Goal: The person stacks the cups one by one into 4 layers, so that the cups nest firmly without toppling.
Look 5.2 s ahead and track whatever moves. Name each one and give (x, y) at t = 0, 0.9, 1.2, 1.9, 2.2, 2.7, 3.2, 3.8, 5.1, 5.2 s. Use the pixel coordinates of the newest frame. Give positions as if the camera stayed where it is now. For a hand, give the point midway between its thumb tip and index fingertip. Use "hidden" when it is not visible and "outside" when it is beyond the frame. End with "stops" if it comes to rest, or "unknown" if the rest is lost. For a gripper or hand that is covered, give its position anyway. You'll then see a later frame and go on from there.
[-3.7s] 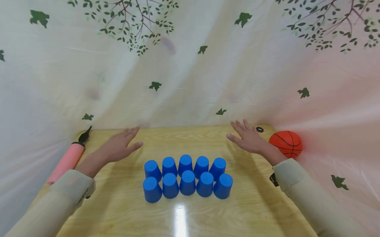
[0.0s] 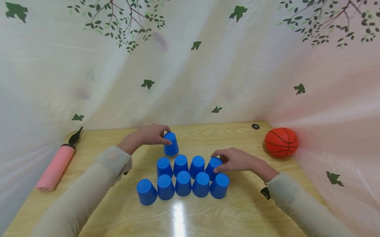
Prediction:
blue plastic cup: (170, 144) (177, 144) stops
blue plastic cup: (214, 167) (214, 167) (214, 167) (214, 167) (214, 167) (214, 167) (214, 167) (213, 167) (213, 160) (212, 158)
left hand: (172, 139) (179, 141) stops
right hand: (213, 165) (213, 165) (213, 165) (213, 166) (213, 166) (214, 166) (214, 166) (213, 165) (213, 155) (212, 153)

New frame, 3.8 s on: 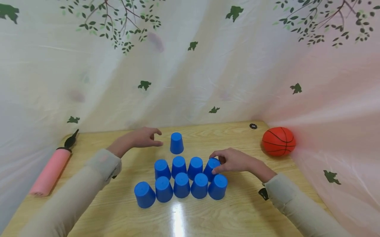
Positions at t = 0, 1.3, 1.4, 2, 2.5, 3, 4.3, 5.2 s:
blue plastic cup: (211, 168) (211, 161) (211, 159) (205, 149) (201, 146) (197, 146) (192, 144) (191, 144)
left hand: (163, 140) (156, 164) (157, 164) (161, 166) stops
right hand: (212, 166) (211, 156) (210, 154) (204, 143) (200, 140) (196, 140) (191, 138) (190, 138)

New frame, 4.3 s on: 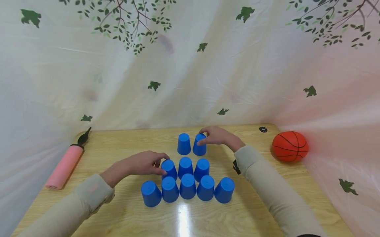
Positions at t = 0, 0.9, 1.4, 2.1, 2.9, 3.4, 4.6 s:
blue plastic cup: (169, 169) (169, 169) (169, 169) (169, 170) (169, 167) (167, 155) (167, 146)
right hand: (199, 139) (197, 139) (197, 139) (197, 140) (204, 136) (205, 148) (202, 166)

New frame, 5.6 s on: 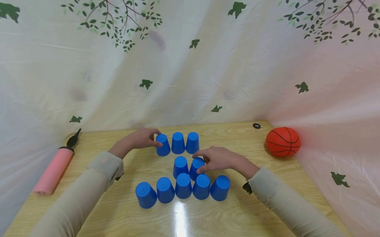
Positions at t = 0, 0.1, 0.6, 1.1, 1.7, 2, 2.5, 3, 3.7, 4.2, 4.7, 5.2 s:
blue plastic cup: (197, 168) (197, 168) (197, 168) (197, 168) (201, 163) (205, 159) (208, 153) (209, 148) (207, 146) stops
left hand: (163, 141) (163, 141) (163, 141) (163, 141) (160, 142) (155, 146) (164, 158) (179, 164) (182, 164) stops
right hand: (196, 165) (196, 165) (196, 166) (196, 166) (201, 159) (204, 155) (208, 148) (208, 143) (207, 140) stops

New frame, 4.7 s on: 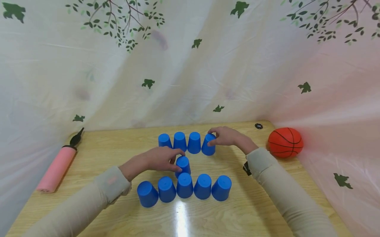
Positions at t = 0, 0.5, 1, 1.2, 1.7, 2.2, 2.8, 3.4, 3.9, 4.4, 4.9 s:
blue plastic cup: (183, 165) (183, 165) (183, 165) (182, 165) (181, 163) (177, 160) (170, 143) (169, 130) stops
left hand: (184, 164) (184, 164) (184, 164) (184, 164) (182, 160) (177, 155) (171, 138) (169, 125) stops

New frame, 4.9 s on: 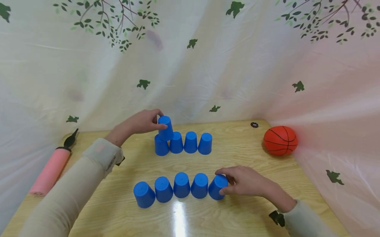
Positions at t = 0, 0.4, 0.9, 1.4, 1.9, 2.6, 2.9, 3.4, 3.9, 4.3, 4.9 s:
blue plastic cup: (218, 187) (218, 187) (218, 187) (219, 188) (220, 187) (224, 174) (224, 166) (215, 148) (208, 135) (205, 132) (203, 129)
left hand: (165, 124) (166, 124) (166, 125) (166, 124) (166, 122) (148, 134) (142, 148) (143, 169) (143, 182) (143, 186) (143, 187)
right hand: (218, 183) (219, 184) (220, 184) (220, 184) (221, 184) (225, 171) (224, 162) (215, 145) (208, 131) (205, 128) (203, 124)

